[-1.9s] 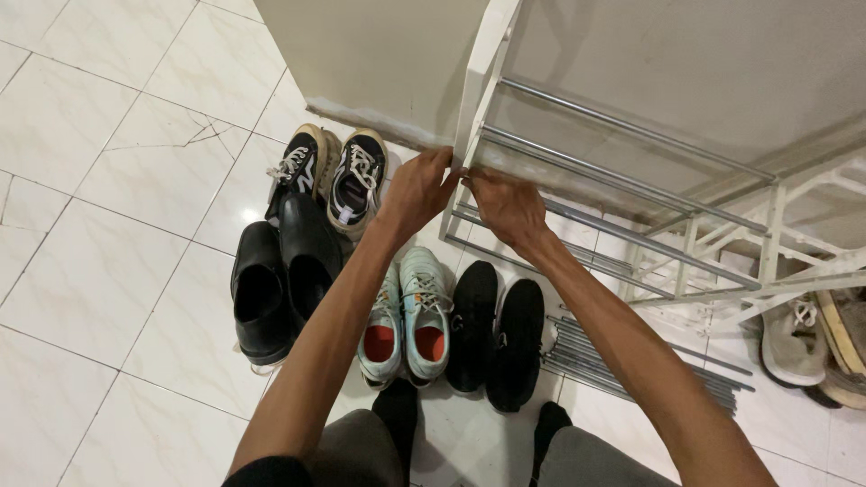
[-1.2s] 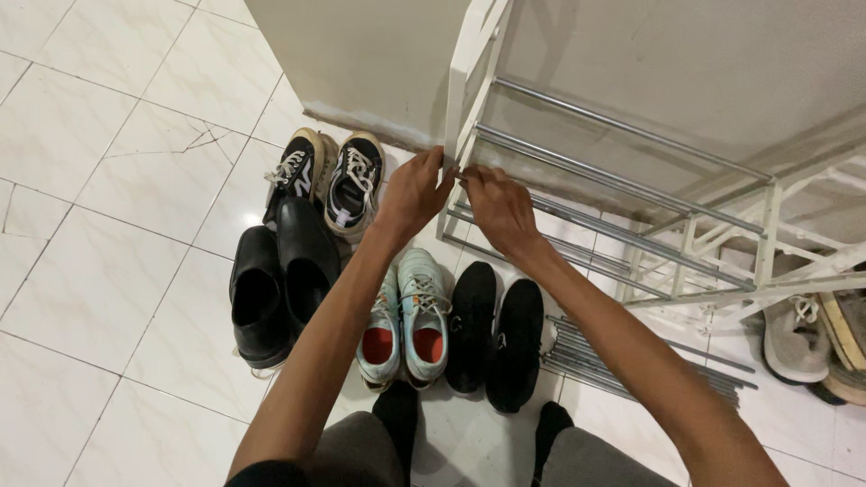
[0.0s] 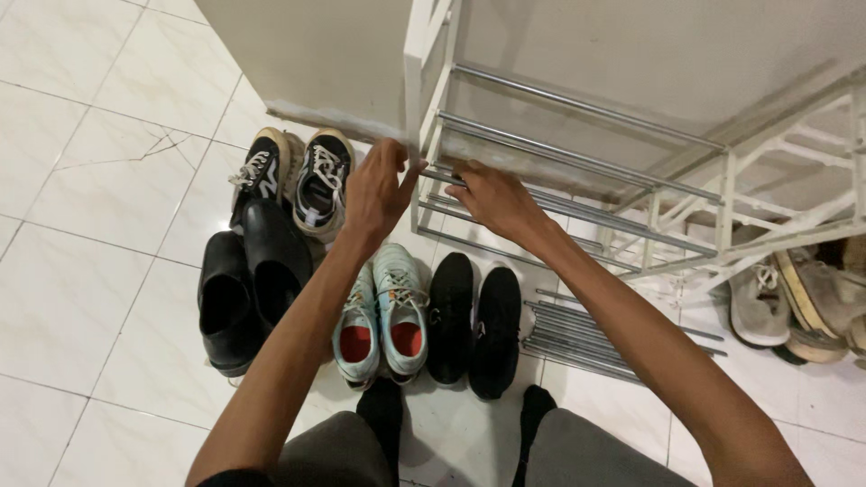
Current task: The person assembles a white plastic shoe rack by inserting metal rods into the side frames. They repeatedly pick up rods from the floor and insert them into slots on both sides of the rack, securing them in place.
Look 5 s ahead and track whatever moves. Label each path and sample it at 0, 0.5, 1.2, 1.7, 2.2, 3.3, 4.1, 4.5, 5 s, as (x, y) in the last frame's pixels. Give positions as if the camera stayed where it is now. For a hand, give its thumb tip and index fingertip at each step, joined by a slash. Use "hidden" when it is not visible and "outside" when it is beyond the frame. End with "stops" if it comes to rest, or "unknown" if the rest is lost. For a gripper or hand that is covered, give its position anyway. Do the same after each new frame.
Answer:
silver metal rod: (570, 212) (566, 217) (530, 205) (534, 204) (535, 205) (534, 208) (538, 213) (540, 210) (540, 206)
white plastic shoe rack: (571, 168) (584, 174) (584, 174) (595, 170) (598, 172) stops
left hand: (422, 163)/(400, 159) (529, 219)/(533, 195) (665, 257)/(671, 239) (678, 253)/(689, 246) (704, 253)/(688, 251) (691, 247)/(683, 252) (708, 254)/(693, 252) (696, 256)/(700, 244) (701, 254)/(702, 248)
right hand: (449, 191)/(455, 179) (559, 225)/(570, 211) (710, 255)/(734, 263) (710, 254)/(729, 251) (715, 254)/(733, 246) (715, 254)/(735, 246) (717, 258)/(733, 248) (722, 256)/(742, 243) (717, 257)/(741, 242)

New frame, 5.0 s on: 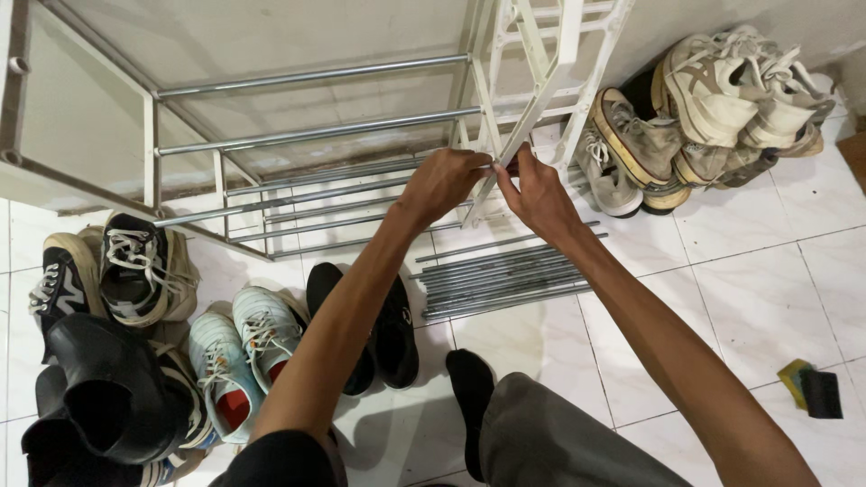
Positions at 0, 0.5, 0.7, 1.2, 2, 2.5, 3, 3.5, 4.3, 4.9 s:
silver metal rod: (323, 195) (327, 197) (326, 197) (323, 198) (324, 198) (324, 196) (324, 200) (324, 201) (334, 206) (329, 222)
white plastic shoe rack: (326, 141) (328, 142) (328, 143) (325, 142) (325, 144) (326, 144) (323, 146) (326, 147) (332, 151) (340, 153)
left hand: (489, 172)/(489, 166) (483, 178)/(484, 168) (478, 175)/(485, 162) (490, 169)/(490, 171) (484, 172)/(484, 167) (486, 172)/(486, 158) (484, 167)/(487, 169) (481, 172)/(482, 159) (482, 170)/(481, 164) (468, 172)/(470, 166)
right hand: (497, 171)/(510, 147) (497, 166)/(511, 135) (497, 170)/(509, 138) (497, 170)/(512, 140) (496, 169)/(511, 144) (498, 169)/(510, 150) (497, 168)/(513, 151) (499, 168)/(513, 148) (502, 162)/(516, 146) (518, 155)/(530, 139)

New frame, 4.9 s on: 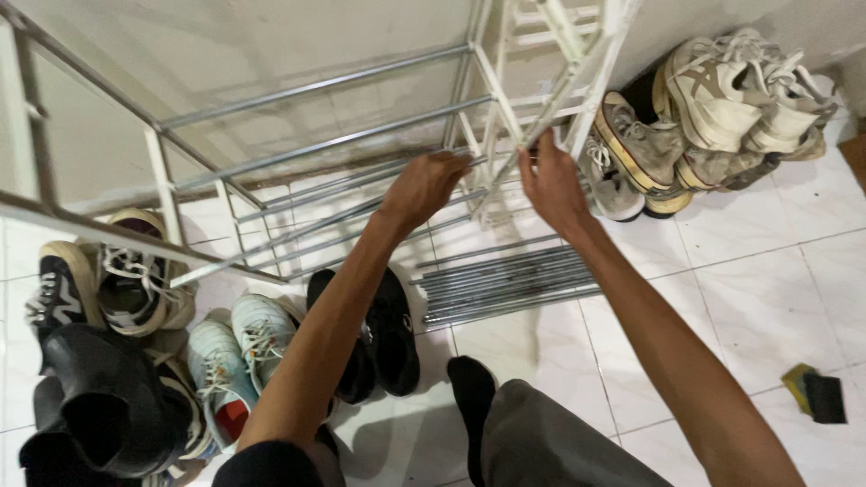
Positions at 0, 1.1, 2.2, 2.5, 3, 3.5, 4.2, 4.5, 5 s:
silver metal rod: (329, 222) (389, 259) (522, 257) (514, 262) (512, 257) (504, 251) (496, 262) stops
left hand: (469, 170)/(470, 164) (510, 216)/(511, 200) (495, 267)/(502, 259) (473, 277)/(479, 270) (452, 283)/(462, 267) (451, 274)/(460, 261) (388, 251)/(390, 235) (301, 265)/(298, 253) (224, 272)/(205, 266)
right hand: (519, 152)/(531, 136) (525, 195)/(523, 196) (534, 267)/(525, 254) (533, 270)/(520, 259) (523, 264)/(514, 255) (512, 255)/(510, 243) (415, 240)/(413, 230) (343, 247)/(339, 230) (274, 248)/(274, 231)

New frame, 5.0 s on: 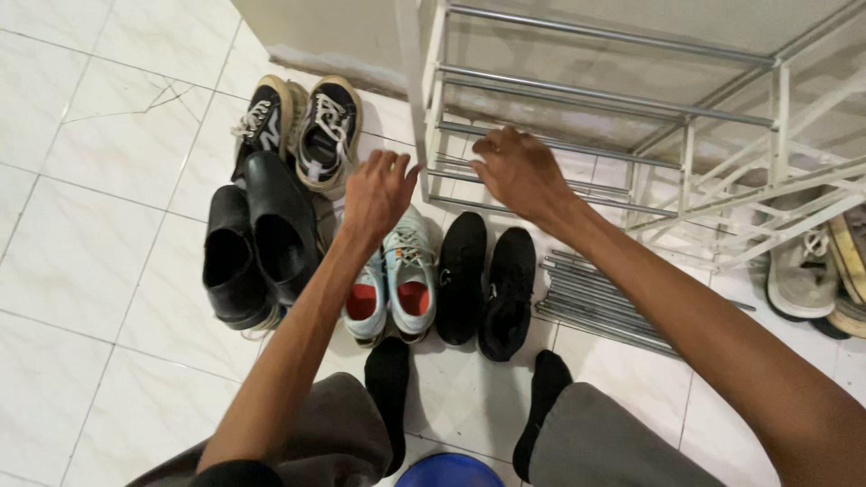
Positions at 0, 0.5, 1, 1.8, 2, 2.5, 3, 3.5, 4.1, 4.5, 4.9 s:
silver metal rod: (606, 95) (598, 90) (588, 96) (588, 98) (593, 101) (589, 103) (589, 104) (593, 102) (591, 106) (588, 102) (595, 105)
left hand: (419, 171)/(406, 158) (442, 99)/(420, 71) (419, 101)/(418, 73) stops
right hand: (473, 169)/(480, 154) (444, 92)/(447, 58) (429, 78)/(435, 76) (431, 81)/(444, 83) (431, 79)/(441, 82) (434, 83)/(434, 67) (429, 78)/(434, 85) (443, 87)/(431, 65) (430, 88)/(432, 76) (424, 86)/(435, 79) (430, 77)/(434, 77)

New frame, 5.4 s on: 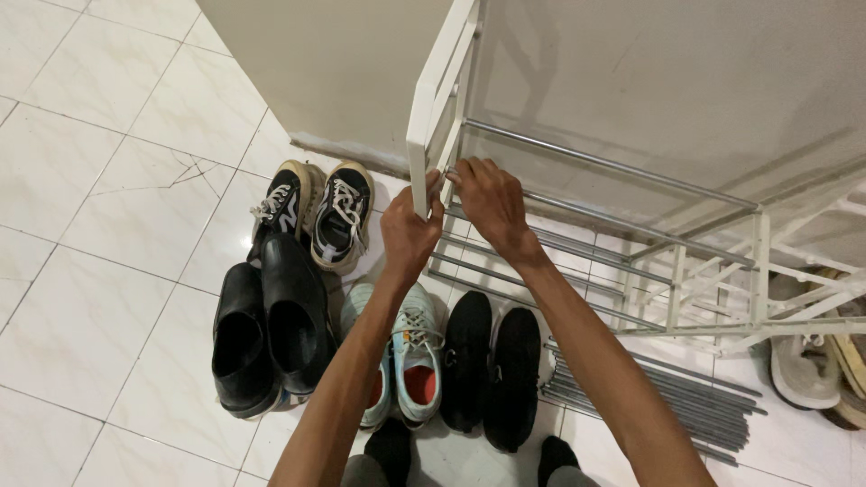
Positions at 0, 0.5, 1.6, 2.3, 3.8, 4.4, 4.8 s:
silver metal rod: (601, 218) (601, 209) (598, 210) (600, 208) (577, 203) stops
white plastic shoe rack: (594, 225) (595, 217) (592, 217) (594, 215) (570, 202) stops
left hand: (438, 195)/(436, 173) (437, 195)/(435, 171) (432, 192)/(431, 166) (431, 189)/(430, 166) (567, 220)/(568, 204) (650, 231)/(663, 212) (680, 237)/(695, 220)
right hand: (452, 178)/(462, 175) (449, 180)/(453, 170) (443, 172)/(452, 171) (440, 175)/(454, 171) (610, 221)/(616, 209) (693, 280)/(705, 277) (786, 302)/(781, 306)

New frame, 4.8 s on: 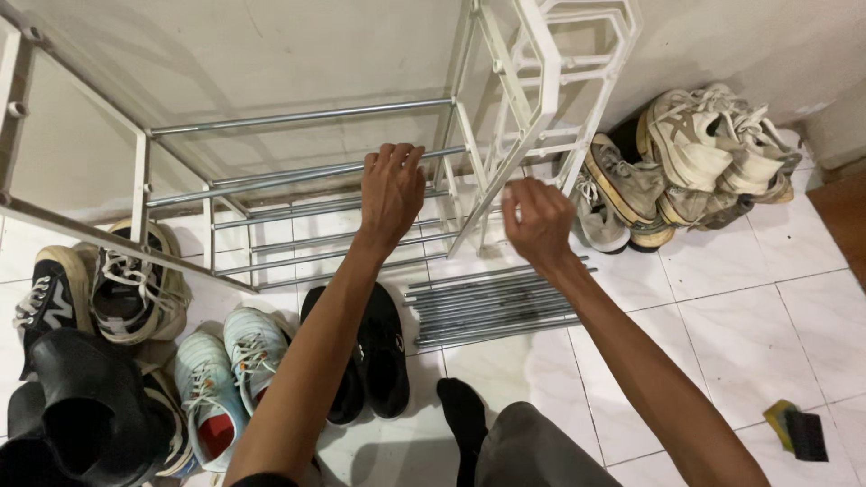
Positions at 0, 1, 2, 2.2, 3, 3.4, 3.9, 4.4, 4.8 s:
silver metal rod: (307, 176) (318, 176) (325, 178) stops
white plastic shoe rack: (315, 176) (324, 171) (330, 176) (330, 176) (330, 176) (328, 177) (331, 174) stops
left hand: (418, 168)/(420, 148) (460, 154)/(464, 149) (472, 156)/(474, 151) (475, 150)/(467, 157) (473, 155)/(472, 147) (477, 148)/(470, 153) (472, 154)/(476, 144) (486, 143)/(474, 151) (479, 149)/(480, 142)
right hand: (507, 185)/(510, 189) (477, 148)/(481, 144) (483, 146)/(481, 141) (484, 145)/(480, 140) (485, 142)/(484, 136) (485, 143)/(485, 138) (486, 143)/(485, 119) stops

